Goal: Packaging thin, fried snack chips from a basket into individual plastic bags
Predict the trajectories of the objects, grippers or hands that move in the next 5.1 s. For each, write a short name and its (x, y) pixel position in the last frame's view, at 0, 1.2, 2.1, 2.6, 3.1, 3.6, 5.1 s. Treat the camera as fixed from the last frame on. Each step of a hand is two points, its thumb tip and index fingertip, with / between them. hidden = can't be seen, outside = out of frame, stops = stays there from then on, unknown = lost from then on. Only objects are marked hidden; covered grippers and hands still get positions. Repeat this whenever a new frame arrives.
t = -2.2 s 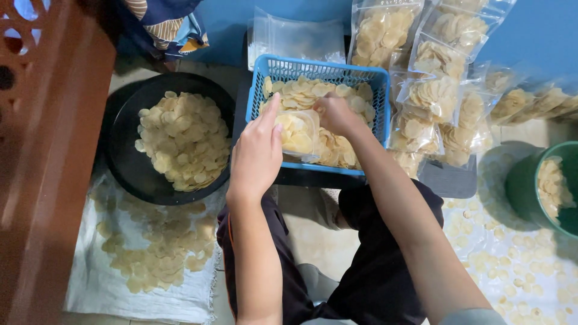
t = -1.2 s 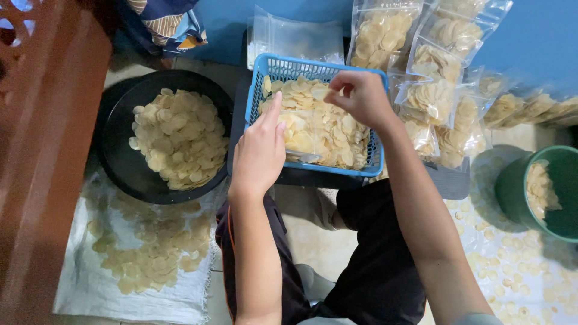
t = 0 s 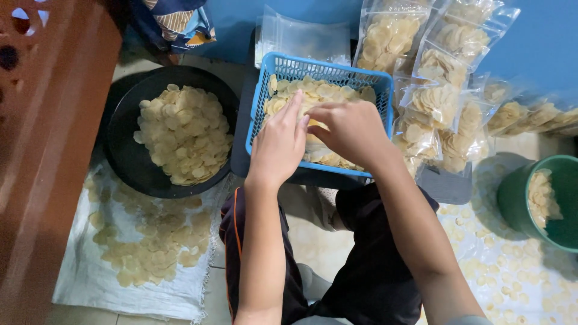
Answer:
clear zip bag filled with chips: (309, 141) (357, 138) (377, 157) (378, 155) (368, 160) (373, 166) (364, 169)
left hand: (303, 118)/(299, 92) (371, 161)/(350, 134) (379, 191)/(377, 134) (375, 182)/(368, 129) (374, 182)/(374, 127) (380, 183)/(376, 147) (381, 186)/(363, 153)
right hand: (315, 128)/(310, 119) (394, 135)/(382, 104) (410, 179)/(377, 141) (405, 173)/(381, 120) (393, 162)/(384, 129) (402, 174)/(382, 135) (394, 184)/(371, 148)

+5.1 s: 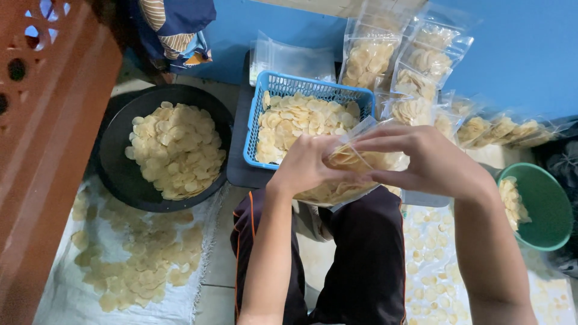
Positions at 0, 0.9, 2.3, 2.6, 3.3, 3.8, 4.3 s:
clear zip bag filled with chips: (348, 167) (350, 166) (360, 177) (357, 181) (365, 179) stops
left hand: (362, 181)/(345, 155) (354, 179)/(342, 150) (371, 189)/(364, 154) (367, 197)/(359, 162) (369, 195)/(340, 176) (371, 199)/(366, 168) (371, 194)/(349, 173)
right hand: (373, 178)/(353, 148) (371, 186)/(349, 141) (433, 179)/(399, 170) (404, 193)/(391, 189) (407, 163)/(403, 161) (392, 180)/(373, 174) (418, 190)/(403, 190)

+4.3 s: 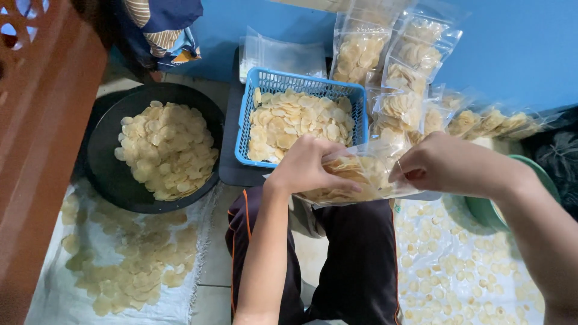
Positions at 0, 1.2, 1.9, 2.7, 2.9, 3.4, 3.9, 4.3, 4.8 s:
clear zip bag filled with chips: (352, 176) (335, 177) (336, 176) (344, 168) (344, 167) (338, 170) (338, 174) (332, 173) (345, 142)
left hand: (361, 187)/(338, 167) (348, 194)/(342, 160) (352, 188)/(334, 168) (354, 181)/(346, 143) (352, 180)/(347, 143) (349, 188)/(341, 152) (350, 186)/(341, 154) (343, 186)/(341, 157) (357, 151)/(337, 136)
right hand: (407, 181)/(392, 182) (360, 180)/(365, 177) (367, 171)/(345, 165) (376, 175)/(360, 160) (380, 170)/(361, 155) (367, 187)/(349, 161) (368, 175)/(366, 174) (361, 183)/(356, 186) (372, 144)/(454, 70)

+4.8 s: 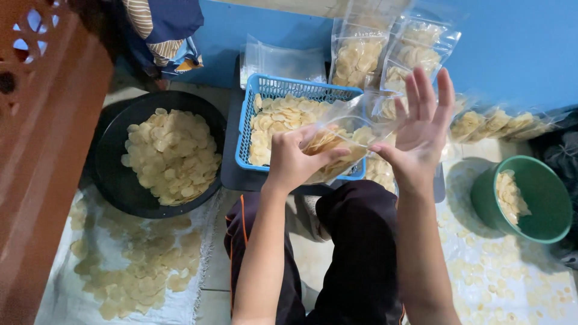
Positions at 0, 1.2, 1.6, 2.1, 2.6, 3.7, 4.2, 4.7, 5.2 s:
left hand: (349, 156)/(329, 141) (360, 173)/(349, 141) (360, 160)/(346, 136) (340, 160)/(329, 139) (350, 171)/(340, 144) (347, 162)/(338, 144) (337, 150)/(328, 141) (335, 147)/(325, 137) (328, 142)/(322, 139)
right hand: (362, 150)/(444, 72) (380, 169)/(369, 165) (362, 155)/(360, 135) (347, 144)/(356, 132) (377, 166)/(391, 143) (366, 167)/(365, 143) (361, 144)/(376, 117) (358, 133)/(358, 130) (342, 146)/(343, 143)

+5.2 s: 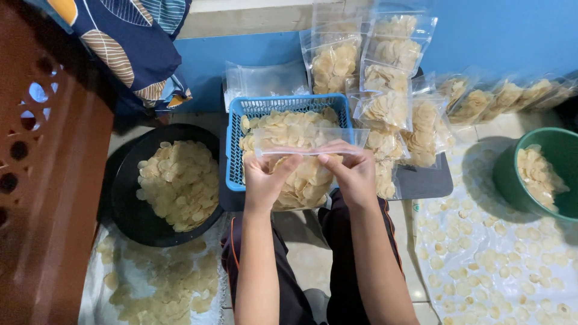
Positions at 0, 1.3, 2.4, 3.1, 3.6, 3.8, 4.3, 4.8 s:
clear zip bag filled with chips: (304, 170) (305, 167) (306, 168) (300, 174) (297, 176) (300, 176) (300, 170) (290, 158)
left hand: (299, 158)/(294, 155) (297, 149)/(290, 149) (296, 145)/(298, 147) (300, 154)/(293, 150) (303, 160)/(293, 150) (309, 160)/(299, 153) (270, 140)/(297, 152) (231, 129)/(250, 115)
right hand: (317, 159)/(318, 155) (318, 155)/(327, 151) (324, 152)/(330, 152) (333, 146)/(326, 144) (307, 155)/(313, 149) (311, 156)/(321, 158) (331, 141)/(323, 141) (303, 199)/(301, 157)

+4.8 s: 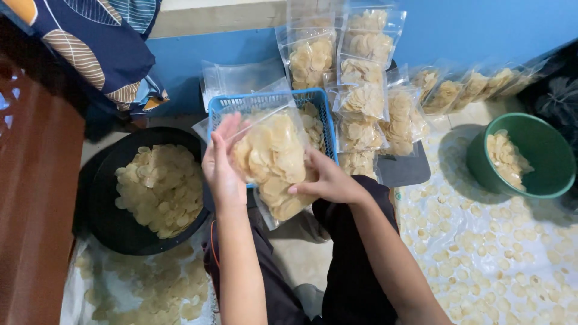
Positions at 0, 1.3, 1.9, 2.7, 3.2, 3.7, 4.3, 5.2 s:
clear zip bag filled with chips: (273, 158) (361, 64) stops
empty clear zip bag: (242, 78) (242, 78) (251, 85) (199, 91) (251, 102) (262, 124) (266, 127) (263, 121)
left hand: (212, 132)/(231, 118) (183, 166)/(189, 155) (176, 185)/(184, 173) (210, 141)/(205, 129) (232, 142)/(226, 132) (253, 151)/(237, 136) (249, 145)/(239, 134) (244, 155)/(242, 140)
right hand: (289, 199)/(284, 157) (297, 101)/(298, 81) (226, 87)/(232, 90) (222, 152)/(200, 147) (238, 165)/(235, 147) (250, 166)/(246, 142) (255, 151)/(249, 145) (244, 167)/(248, 167)

